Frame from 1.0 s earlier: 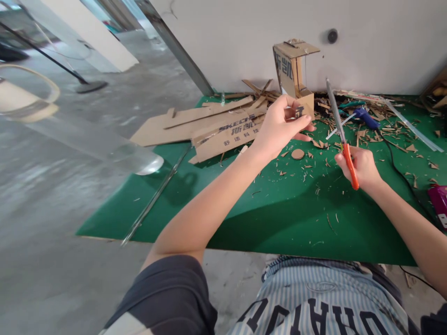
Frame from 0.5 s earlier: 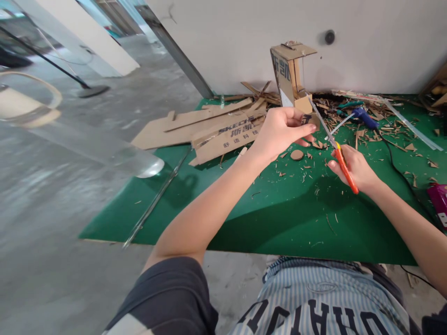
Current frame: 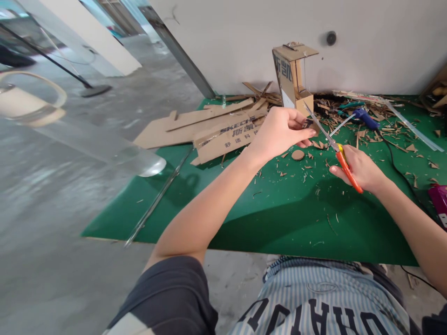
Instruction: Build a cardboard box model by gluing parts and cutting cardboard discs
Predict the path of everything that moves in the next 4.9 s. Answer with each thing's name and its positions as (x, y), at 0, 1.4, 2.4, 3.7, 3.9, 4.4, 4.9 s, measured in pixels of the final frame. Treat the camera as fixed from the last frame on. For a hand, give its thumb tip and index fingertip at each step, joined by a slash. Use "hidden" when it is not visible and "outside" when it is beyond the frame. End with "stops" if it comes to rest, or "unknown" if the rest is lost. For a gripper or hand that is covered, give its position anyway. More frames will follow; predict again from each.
left hand: (317, 134)/(310, 130) (318, 120)/(313, 130) (320, 123)/(314, 133) (326, 122)/(309, 138) (318, 117)/(308, 135) (323, 123)/(304, 140) (322, 121)/(307, 138)

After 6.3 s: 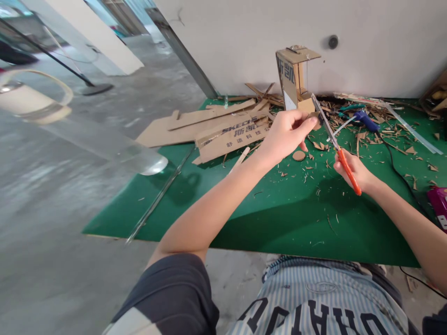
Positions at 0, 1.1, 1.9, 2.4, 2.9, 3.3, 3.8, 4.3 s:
left hand: (315, 119)/(309, 133) (320, 119)/(317, 132) (314, 128)/(310, 138) (314, 122)/(313, 127) (314, 122)/(300, 121) (313, 121)/(309, 116) (319, 122)/(305, 114) (317, 126)/(307, 119)

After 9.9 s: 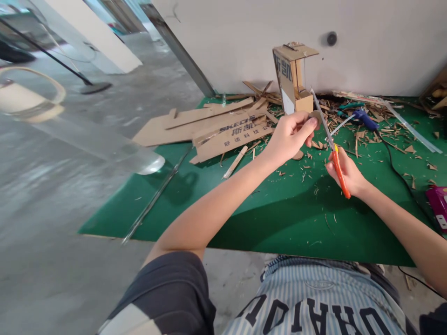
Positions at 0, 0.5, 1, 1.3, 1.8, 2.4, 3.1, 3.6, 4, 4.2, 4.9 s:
left hand: (323, 116)/(311, 136) (322, 121)/(307, 137) (325, 116)/(314, 135) (322, 124)/(310, 137) (316, 129)/(302, 137) (321, 119)/(308, 134) (325, 120)/(314, 136) (321, 124)/(306, 136) (320, 117)/(310, 134) (323, 117)/(306, 134) (322, 120)/(304, 134)
right hand: (322, 164)/(331, 162) (322, 164)/(333, 163) (321, 163)/(333, 161) (327, 166)/(331, 163) (324, 169)/(333, 166) (329, 167)/(327, 162) (332, 166)/(335, 166) (324, 165)/(334, 166) (320, 166)/(333, 164) (323, 167)/(333, 164) (324, 165)/(332, 164)

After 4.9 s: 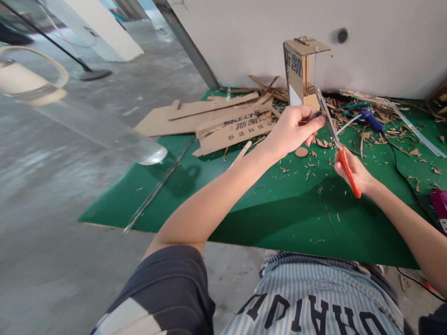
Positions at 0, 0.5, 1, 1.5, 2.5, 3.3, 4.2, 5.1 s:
orange and yellow handled scissors: (338, 144) (339, 144) (338, 145) (336, 144) (331, 147) (354, 132) (374, 135) (339, 143)
small cardboard disc: (318, 115) (320, 114) (321, 116) (318, 117) (310, 120) (315, 112) (330, 153) (319, 117)
left hand: (331, 118)/(313, 131) (335, 116)/(314, 132) (334, 116)/(318, 134) (328, 120)/(314, 134) (317, 128)/(306, 134) (323, 115)/(321, 97) (338, 157)/(333, 155) (319, 118)/(314, 123)
right hand: (330, 163)/(337, 163) (329, 163)/(338, 163) (329, 167)/(337, 163) (326, 165)/(337, 163) (323, 168)/(337, 165) (348, 147)/(345, 158) (337, 151)/(349, 151) (329, 163)/(339, 162)

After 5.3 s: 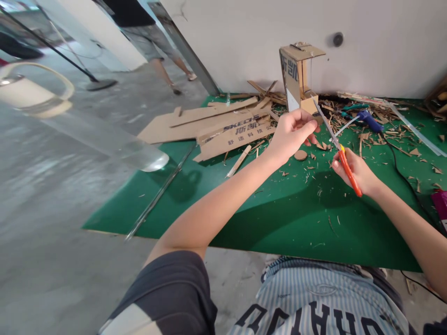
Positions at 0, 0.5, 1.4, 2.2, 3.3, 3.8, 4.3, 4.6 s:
left hand: (316, 123)/(312, 128) (318, 120)/(318, 127) (316, 125)/(316, 134) (315, 123)/(315, 132) (319, 117)/(314, 133) stops

